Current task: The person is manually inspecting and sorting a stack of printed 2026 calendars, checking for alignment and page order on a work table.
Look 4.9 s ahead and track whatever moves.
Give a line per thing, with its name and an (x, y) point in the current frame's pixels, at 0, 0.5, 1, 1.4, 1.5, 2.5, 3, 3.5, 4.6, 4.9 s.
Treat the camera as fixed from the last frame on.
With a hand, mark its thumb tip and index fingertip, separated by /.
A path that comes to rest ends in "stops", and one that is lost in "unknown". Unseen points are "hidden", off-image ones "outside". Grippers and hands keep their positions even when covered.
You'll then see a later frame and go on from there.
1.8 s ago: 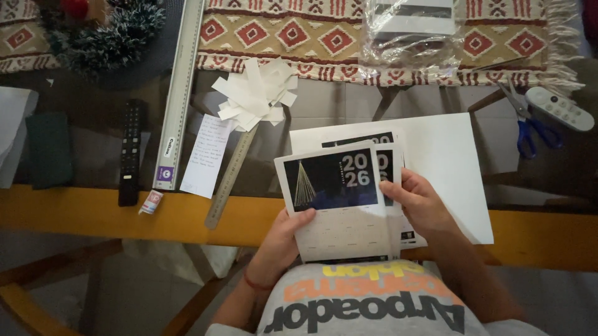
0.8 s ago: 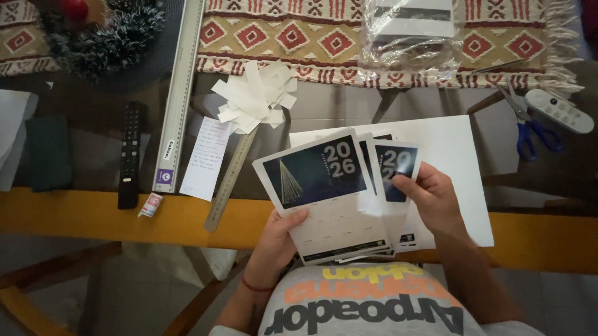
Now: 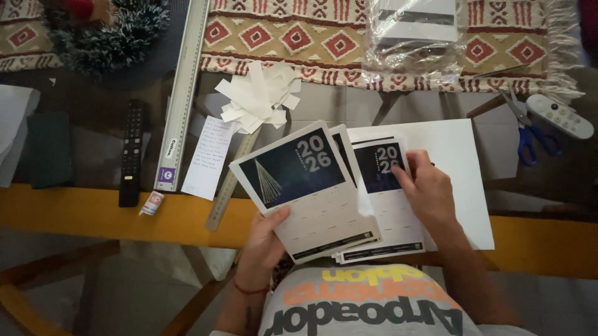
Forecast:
stack of 2026 calendars: (305, 193) (326, 201) (335, 203) (320, 198) (316, 195) (310, 192) (332, 202) (325, 201) (308, 194) (325, 201)
2026 calendar sheet: (381, 198) (400, 208) hidden hidden hidden hidden hidden hidden hidden hidden
2026 calendar sheet: hidden hidden (396, 207) (388, 197) (386, 195) (386, 193) (402, 213) hidden hidden hidden
2026 calendar sheet: hidden hidden hidden hidden hidden hidden hidden (391, 202) (386, 199) (401, 214)
left hand: (289, 206)/(289, 186) (307, 211)/(311, 197) (318, 211)/(321, 194) (307, 211)/(309, 194) (302, 210)/(302, 193) (295, 204)/(296, 186) (315, 211)/(318, 194) (311, 212)/(313, 195) (293, 206)/(294, 186) (310, 212)/(313, 196)
right hand: (395, 171)/(403, 161) (386, 179)/(373, 168) (389, 176)/(380, 184) (416, 164)/(400, 176) (422, 161)/(408, 170) (395, 173)/(417, 143) (390, 185)/(368, 178) (396, 176)/(384, 188) (396, 174)/(413, 163) (387, 183)/(369, 175)

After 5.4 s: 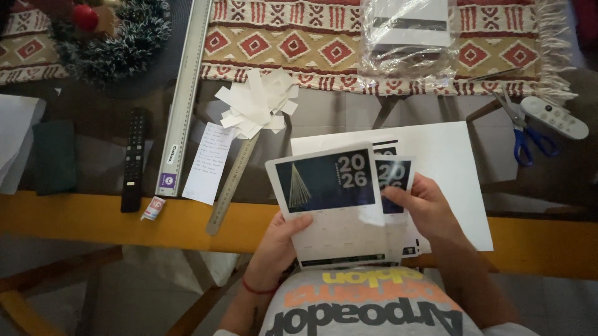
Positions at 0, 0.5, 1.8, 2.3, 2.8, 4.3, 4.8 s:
stack of 2026 calendars: (328, 206) (298, 194) (334, 204) (329, 205) (298, 193) (327, 205) (315, 198)
2026 calendar sheet: (391, 211) (377, 203) (403, 216) hidden hidden hidden hidden
2026 calendar sheet: hidden hidden hidden (396, 204) (380, 192) hidden hidden
left hand: (313, 214)/(315, 198) (284, 205)/(284, 186) (318, 211)/(322, 196) (315, 211)/(318, 195) (284, 203)/(285, 190) (313, 211)/(316, 195) (301, 207)/(304, 193)
right hand: (384, 186)/(377, 189) (398, 173)/(399, 160) (388, 184)/(371, 190) (390, 183)/(374, 189) (410, 172)/(400, 177) (387, 183)/(373, 187) (391, 179)/(384, 192)

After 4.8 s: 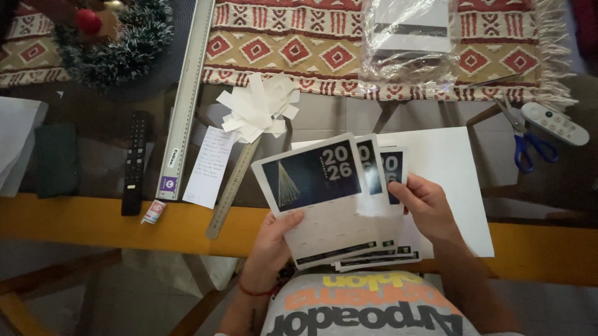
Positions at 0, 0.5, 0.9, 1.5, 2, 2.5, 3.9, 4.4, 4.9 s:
stack of 2026 calendars: (317, 202) (298, 196) (305, 198) (327, 210) (308, 198) (304, 196) (329, 206) (314, 199) (302, 197)
2026 calendar sheet: (392, 205) (391, 203) (394, 203) (406, 222) hidden hidden hidden hidden hidden
2026 calendar sheet: hidden hidden hidden (390, 207) (380, 198) (380, 198) (406, 221) hidden hidden
2026 calendar sheet: hidden hidden hidden hidden hidden hidden (392, 202) (382, 202) (381, 198)
left hand: (302, 211)/(305, 197) (287, 207)/(286, 188) (291, 209)/(292, 193) (313, 217)/(316, 202) (293, 210)/(294, 196) (287, 208)/(290, 191) (313, 213)/(317, 199) (300, 207)/(302, 194) (288, 205)/(289, 191)
right hand: (393, 183)/(386, 197) (396, 175)/(406, 192) (395, 177)/(412, 167) (390, 190)/(367, 195) (399, 179)/(390, 181) (396, 178)/(409, 155) (385, 190)/(370, 197) (396, 185)/(392, 206) (395, 177)/(393, 189)

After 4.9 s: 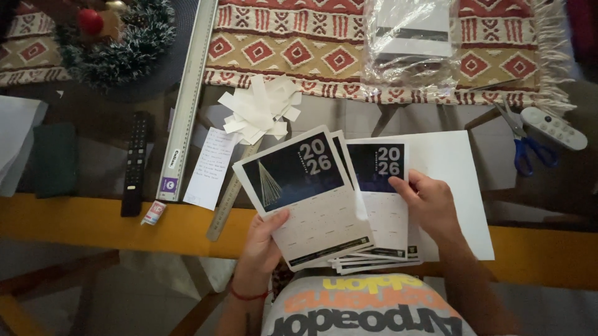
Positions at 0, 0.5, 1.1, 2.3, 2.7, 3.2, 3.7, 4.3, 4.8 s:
stack of 2026 calendars: (303, 199) (310, 201) (330, 208) (312, 201) (296, 196) (302, 200) (321, 204) (324, 206) (296, 197)
2026 calendar sheet: (381, 200) (387, 200) (404, 223) hidden hidden hidden hidden hidden hidden
2026 calendar sheet: hidden hidden hidden (391, 207) (386, 204) (393, 207) (406, 224) hidden hidden
2026 calendar sheet: hidden hidden hidden (372, 195) (353, 189) (360, 194) (381, 201) (389, 211) (371, 203)
left hand: (289, 207)/(290, 192) (293, 211)/(296, 195) (315, 215)/(319, 202) (296, 210)/(299, 197) (280, 207)/(280, 188) (286, 211)/(287, 193) (305, 215)/(309, 202) (304, 219)/(311, 199) (284, 207)/(284, 188)
right hand: (396, 180)/(393, 191) (394, 180)/(410, 175) (384, 194)/(380, 214) (404, 182)/(399, 201) (409, 175)/(409, 177) (397, 178)/(407, 167) (389, 187)/(376, 182) (392, 197)/(377, 194) (394, 181)/(388, 175)

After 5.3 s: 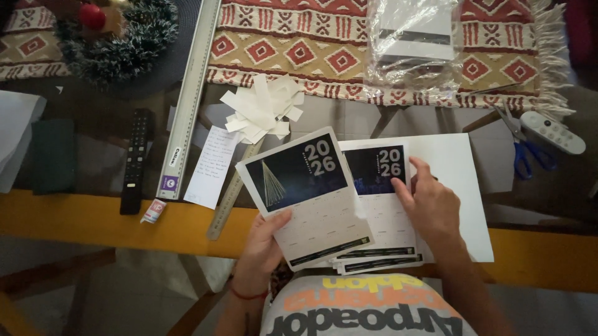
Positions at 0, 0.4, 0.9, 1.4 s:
stack of 2026 calendars: (305, 200) (324, 204) (335, 211) (318, 203)
2026 calendar sheet: (379, 201) (405, 221) (405, 221) hidden
2026 calendar sheet: hidden hidden (393, 207) (378, 200)
left hand: (291, 210)/(292, 194) (306, 215)/(307, 203) (317, 219)/(321, 204) (299, 216)/(302, 203)
right hand: (399, 182)/(412, 163) (385, 190)/(376, 178) (387, 199)/(377, 205) (402, 189)/(401, 204)

